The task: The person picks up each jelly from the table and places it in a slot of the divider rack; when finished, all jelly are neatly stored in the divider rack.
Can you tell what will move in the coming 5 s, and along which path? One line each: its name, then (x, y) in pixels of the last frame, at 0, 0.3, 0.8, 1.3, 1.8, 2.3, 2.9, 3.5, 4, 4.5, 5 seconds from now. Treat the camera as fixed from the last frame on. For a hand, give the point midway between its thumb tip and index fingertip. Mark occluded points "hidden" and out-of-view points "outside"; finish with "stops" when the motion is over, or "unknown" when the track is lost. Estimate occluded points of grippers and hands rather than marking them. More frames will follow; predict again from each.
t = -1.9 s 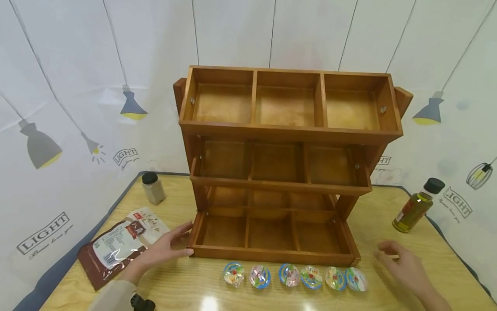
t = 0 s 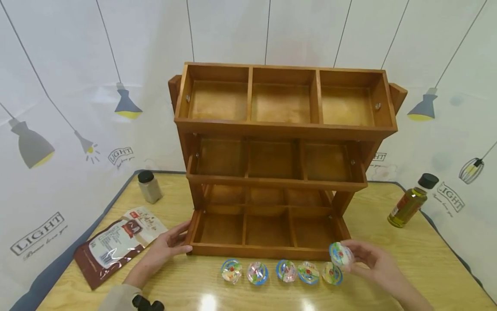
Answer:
jelly cup with blue-rimmed lid: (340, 254) (280, 232) (218, 226) (210, 222) stops
jelly cup with blue-rimmed lid: (332, 274) (332, 274) (332, 274) (332, 274) (332, 274) (332, 274) (331, 273) (331, 272) (303, 245) (229, 227) (218, 233)
right hand: (338, 250) (281, 230) (221, 224) (213, 220) (215, 216) (283, 235) (331, 265) (328, 266) (301, 244) (230, 226) (225, 231)

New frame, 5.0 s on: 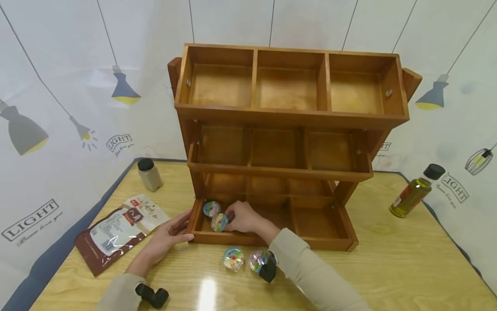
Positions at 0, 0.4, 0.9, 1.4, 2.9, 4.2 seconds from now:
jelly cup with blue-rimmed lid: hidden hidden hidden hidden (309, 261) (266, 208)
right hand: (227, 221) (223, 220) (218, 224) (222, 221) (310, 256) (267, 207)

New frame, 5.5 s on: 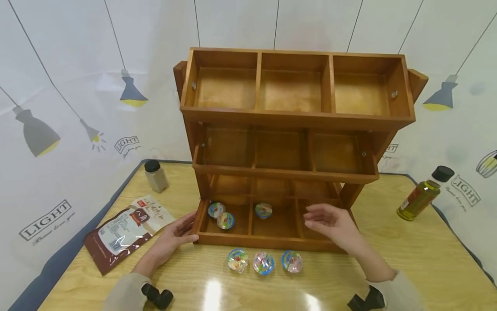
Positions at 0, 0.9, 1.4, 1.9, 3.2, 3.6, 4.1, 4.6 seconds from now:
jelly cup with blue-rimmed lid: (292, 262) (292, 261) (290, 263) (284, 224) (274, 225) stops
jelly cup with blue-rimmed lid: (263, 263) (263, 263) (263, 263) (263, 263) (263, 263) (263, 263) (264, 263) (284, 245)
right hand: (303, 215) (293, 256) (290, 258) (283, 223) (276, 220) (267, 254) (262, 259) (282, 241)

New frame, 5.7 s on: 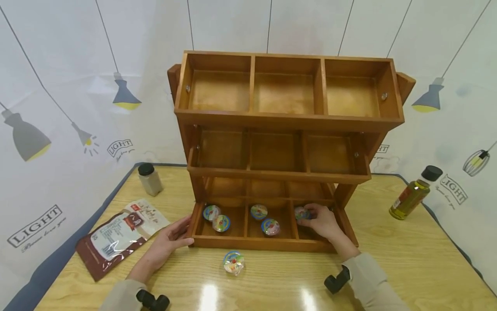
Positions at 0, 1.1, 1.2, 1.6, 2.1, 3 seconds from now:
jelly cup with blue-rimmed lid: (234, 263) (234, 263) (234, 263) (234, 262) (247, 261) (320, 227)
right hand: (299, 211) (246, 250) (241, 252) (232, 259) (247, 256) (314, 222)

